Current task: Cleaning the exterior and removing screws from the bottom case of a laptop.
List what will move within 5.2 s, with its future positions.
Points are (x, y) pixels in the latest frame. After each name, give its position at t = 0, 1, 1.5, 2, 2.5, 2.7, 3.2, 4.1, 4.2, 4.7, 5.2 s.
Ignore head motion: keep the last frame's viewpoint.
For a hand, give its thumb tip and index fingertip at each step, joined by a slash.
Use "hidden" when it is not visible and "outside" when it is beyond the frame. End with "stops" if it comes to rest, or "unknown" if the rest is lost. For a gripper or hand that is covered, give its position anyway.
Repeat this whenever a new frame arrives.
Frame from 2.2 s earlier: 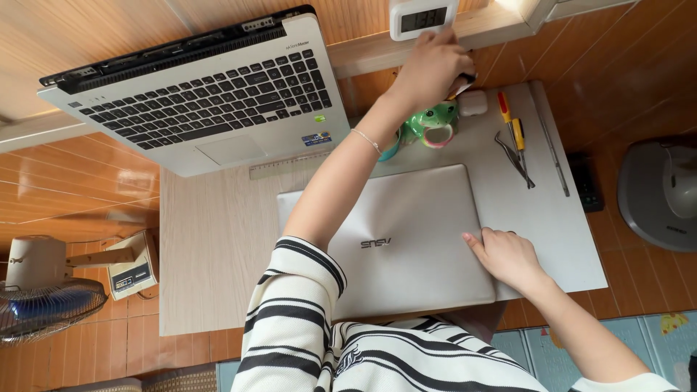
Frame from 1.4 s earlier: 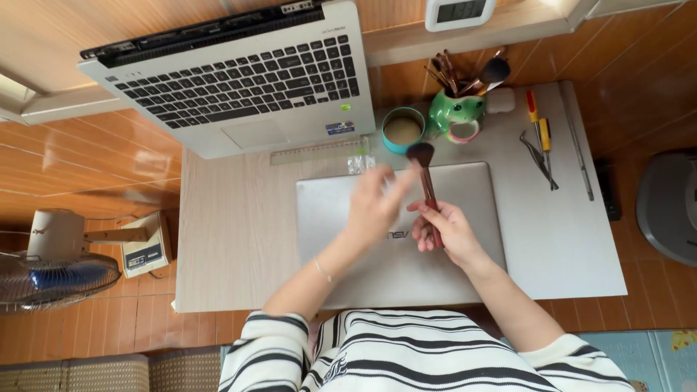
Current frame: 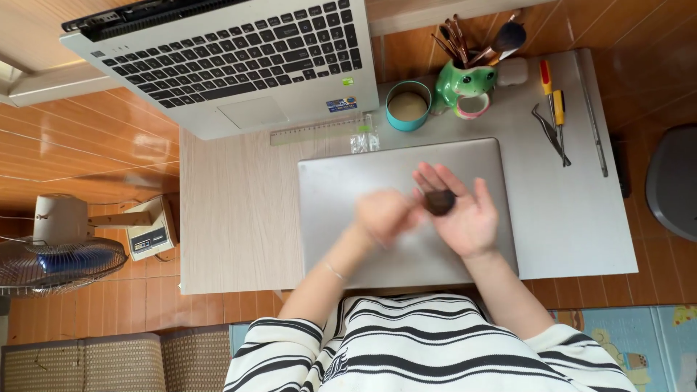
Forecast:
large brown makeup brush: (423, 205) (471, 135) (436, 186) (424, 253) (472, 185) (392, 159) (417, 205) (377, 236) (431, 256) (358, 259) (281, 267)
left hand: (418, 214)/(416, 209) (474, 166)/(476, 158) (434, 208)/(437, 201) (409, 258)/(419, 253) (475, 194)/(475, 181) (393, 170)/(396, 160) (405, 217)/(406, 202) (380, 244)/(380, 240) (417, 262)/(422, 253) (361, 267)/(366, 265) (285, 263)/(292, 264)
right hand: (480, 179)/(440, 166) (559, 210)/(545, 199) (556, 207)/(545, 199) (553, 206)/(544, 200) (550, 205)/(541, 199) (552, 201)/(542, 198) (486, 147)/(484, 145) (495, 149)/(494, 147) stops

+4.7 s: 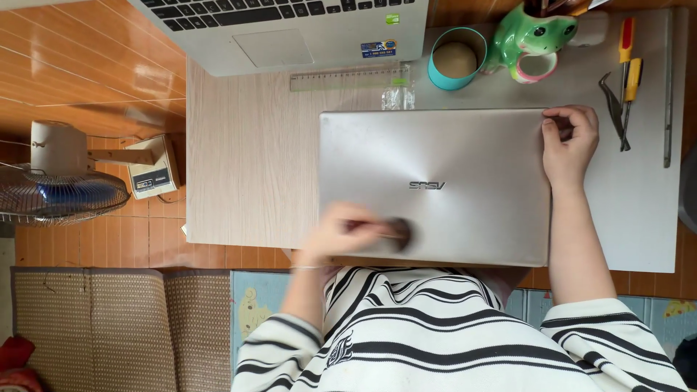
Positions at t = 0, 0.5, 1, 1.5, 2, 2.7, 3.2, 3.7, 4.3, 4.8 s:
large brown makeup brush: (378, 230) (293, 229) (303, 223) (438, 174) (454, 158) (472, 206) (325, 196) (363, 90) (362, 82) (362, 68)
left hand: (381, 238)/(386, 237) (298, 225)/(305, 227) (294, 207)/(302, 211) (426, 174)/(432, 169) (449, 162)/(452, 167) (474, 201)/(472, 202) (313, 182)/(323, 186) (343, 90)/(345, 87) (333, 89)/(343, 75) (335, 79)/(341, 64)
right hand: (547, 123)/(546, 119) (550, 121)/(548, 117) (550, 118)/(549, 115) (550, 117)/(550, 115) (549, 116)/(551, 111) (565, 118)/(556, 110) (559, 117)/(550, 110) (555, 116)/(552, 108) stops

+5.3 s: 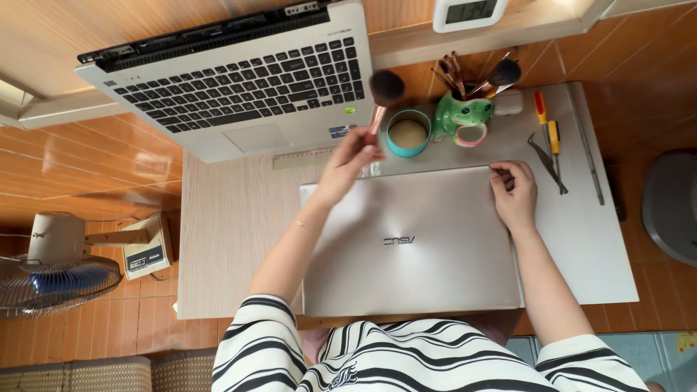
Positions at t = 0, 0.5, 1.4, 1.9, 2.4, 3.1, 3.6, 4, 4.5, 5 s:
large brown makeup brush: (377, 118) (449, 60) (463, 55) (464, 58) (482, 63) (466, 81) (457, 88) stops
left hand: (370, 144)/(375, 130) (463, 71)/(451, 66) (462, 52)/(460, 31) (456, 54)/(466, 27) (468, 78)/(494, 50) (454, 87)/(462, 69) (371, 261)/(373, 241) (386, 298)/(379, 262) (441, 314)/(449, 272) (531, 250)/(518, 239)
right hand: (494, 174)/(494, 166) (493, 172)/(493, 164) (491, 172)/(492, 166) (492, 173)/(492, 165) (491, 172)/(491, 165) (490, 173)/(491, 167) (488, 183)/(490, 172) (490, 243)/(511, 216) (496, 256)/(516, 249) (505, 266)/(509, 256)

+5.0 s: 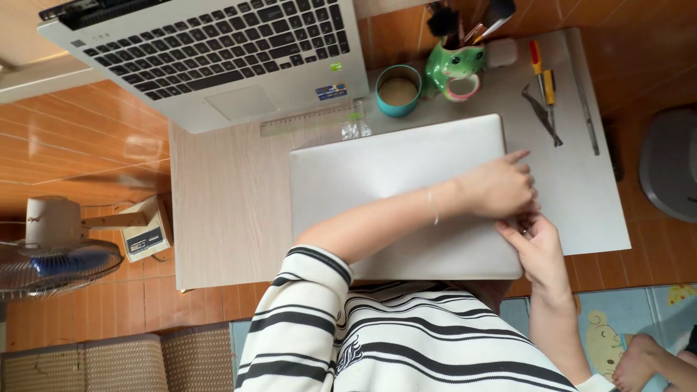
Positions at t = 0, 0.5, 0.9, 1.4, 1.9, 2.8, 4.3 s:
large brown makeup brush: (448, 30) (448, 30) (448, 30) (448, 30) (448, 30) (448, 30) (436, 13)
closed silver ASUS laptop: (403, 203) (402, 205) (268, 219) (305, 207) (384, 210) (398, 195) (399, 189)
left hand: (527, 204)/(514, 194) (544, 194)/(487, 185) (236, 220)/(256, 200) (54, 321)/(215, 236) (256, 198)/(269, 166) (292, 196)/(289, 181) (297, 195)/(288, 180)
right hand: (501, 223)/(506, 214) (529, 237)/(512, 219) (376, 202)/(353, 201) (393, 196)/(380, 202) (492, 203)/(483, 202) (489, 175)/(499, 173) (432, 34)/(439, 5)

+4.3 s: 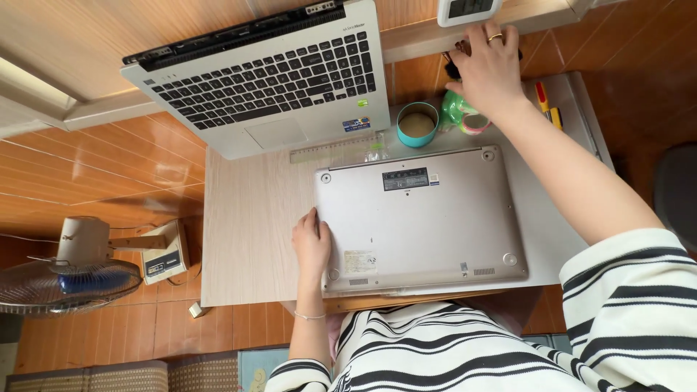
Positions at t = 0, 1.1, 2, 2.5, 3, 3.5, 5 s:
large brown makeup brush: (456, 68) (489, 251) (487, 178) (439, 178) (452, 246) (368, 165) (308, 237)
left hand: (322, 223)/(313, 209) (479, 242)/(485, 244) (482, 196)/(488, 204) (434, 190)/(439, 193) (443, 224)/(442, 231) (359, 161)/(363, 164) (311, 228)/(318, 231)
right hand: (450, 83)/(457, 60) (537, 190)/(536, 191) (539, 183)/(543, 188) (536, 184)/(540, 188) stops

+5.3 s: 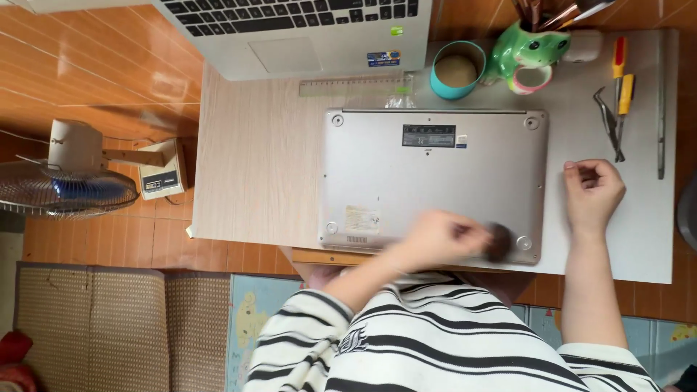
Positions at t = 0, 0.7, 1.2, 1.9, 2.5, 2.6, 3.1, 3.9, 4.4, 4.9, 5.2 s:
large brown makeup brush: (479, 236) (449, 252) (304, 126) (391, 135) (509, 161) (520, 112) (523, 158) (420, 211) (334, 155) (446, 134) (375, 141)
left hand: (472, 236)/(467, 231) (442, 251)/(439, 246) (294, 128)/(300, 126) (378, 132)/(381, 129) (519, 124)/(507, 135) (533, 117)/(519, 130) (539, 164)/(523, 176) (422, 212)/(420, 215) (338, 163)/(344, 166) (450, 153)/(455, 145) (374, 167)/(382, 149)
right hand: (567, 166)/(572, 172) (570, 172)/(573, 175) (571, 172)/(574, 176) (574, 160)/(579, 169) (578, 160)/(583, 166) (579, 160)/(584, 166) (578, 161)/(583, 167) (576, 164)/(580, 171) stops

